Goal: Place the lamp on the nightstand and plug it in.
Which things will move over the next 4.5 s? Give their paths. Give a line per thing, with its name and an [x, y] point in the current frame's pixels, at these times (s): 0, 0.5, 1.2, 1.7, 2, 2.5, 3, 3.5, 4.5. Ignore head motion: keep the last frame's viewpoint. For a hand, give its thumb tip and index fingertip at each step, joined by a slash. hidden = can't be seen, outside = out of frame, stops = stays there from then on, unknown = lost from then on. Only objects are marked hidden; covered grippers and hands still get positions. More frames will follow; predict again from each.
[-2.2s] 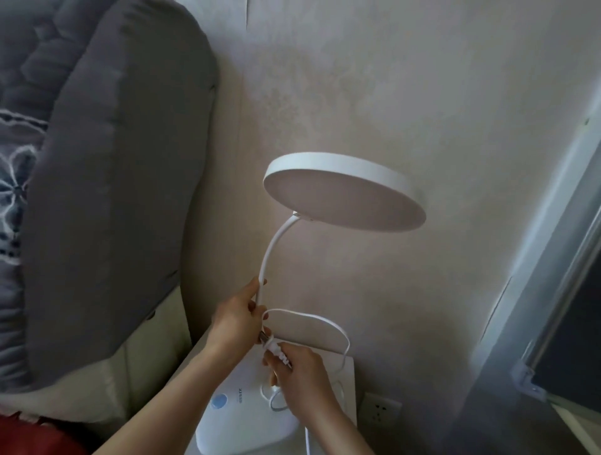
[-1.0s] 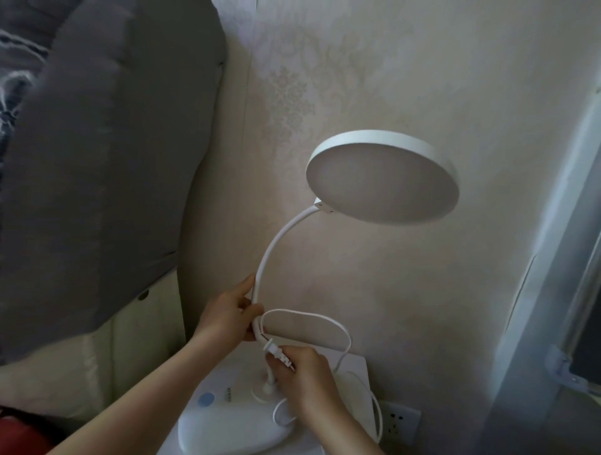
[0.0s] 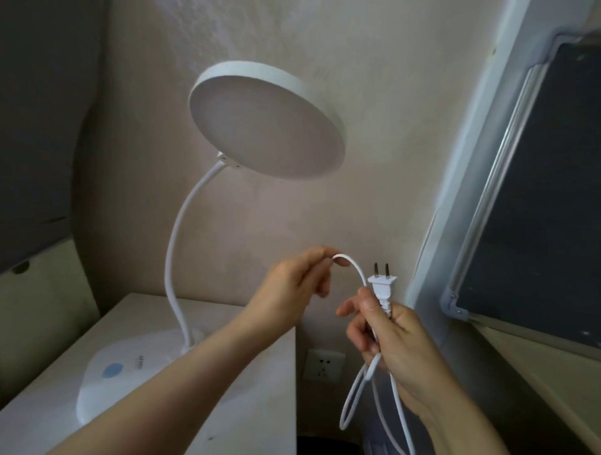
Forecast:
white power plug with cord: [382, 285] [463, 266] [431, 304] [392, 352] [369, 362] [354, 367] [328, 370] stops
left hand: [327, 260]/[344, 255] [326, 334]/[348, 329] [418, 398]/[446, 405] [400, 421]/[415, 438] [383, 398]/[388, 409] [354, 401]/[358, 405] [332, 410]/[334, 414] [332, 407]/[334, 406] [332, 393]/[332, 384]
right hand: [361, 289]/[333, 315] [439, 273]/[435, 281] [421, 318]/[414, 315] [390, 357]/[389, 365] [364, 365]/[366, 375] [349, 371]/[349, 379] [325, 373]/[322, 381] [328, 368]/[332, 372] [320, 371]/[333, 382]

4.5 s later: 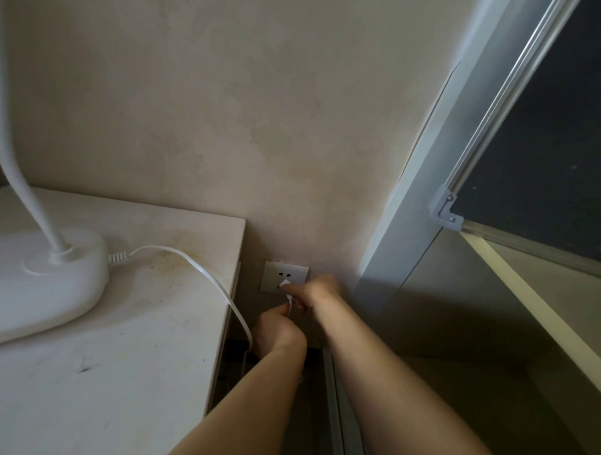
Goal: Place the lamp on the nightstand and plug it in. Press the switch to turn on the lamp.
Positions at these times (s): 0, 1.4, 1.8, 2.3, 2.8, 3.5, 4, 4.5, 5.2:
white gooseneck desk lamp: [14, 178] [14, 178] [14, 178] [14, 178] [14, 178] [14, 178] [14, 178] [14, 178] outside
white power plug with cord: [286, 286] [285, 283] [285, 282] [285, 280] [285, 275] [285, 281] [268, 290] [242, 304] [242, 304]
left hand: [286, 308]/[289, 299] [278, 336]/[282, 334] [278, 340]/[280, 338] [273, 332]/[274, 324] [273, 328]/[271, 317] [293, 310]/[297, 304] [120, 256]/[140, 207] outside [2, 389]/outside
right hand: [276, 285]/[291, 296] [283, 280]/[290, 288] [282, 281]/[289, 288] [280, 280]/[290, 283] [284, 278]/[291, 277] [326, 276]/[318, 281] [198, 249]/[181, 207] outside [19, 326]/[17, 305]

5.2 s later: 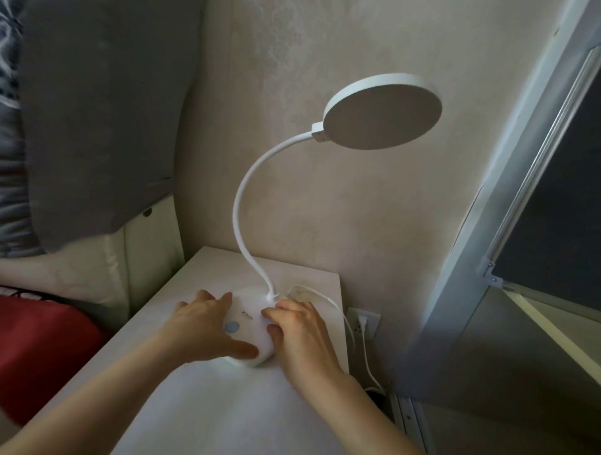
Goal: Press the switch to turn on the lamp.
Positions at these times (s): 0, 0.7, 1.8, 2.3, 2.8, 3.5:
left hand: [258, 349]/[233, 291] [262, 360]/[243, 291] [261, 364]/[246, 327] [262, 363]/[246, 308] [262, 363]/[243, 309] [265, 359]/[245, 297]
right hand: [270, 317]/[261, 308] [258, 346]/[233, 328] [266, 345]/[241, 323] [264, 345]/[240, 325] [265, 347]/[241, 325] [270, 352]/[243, 330]

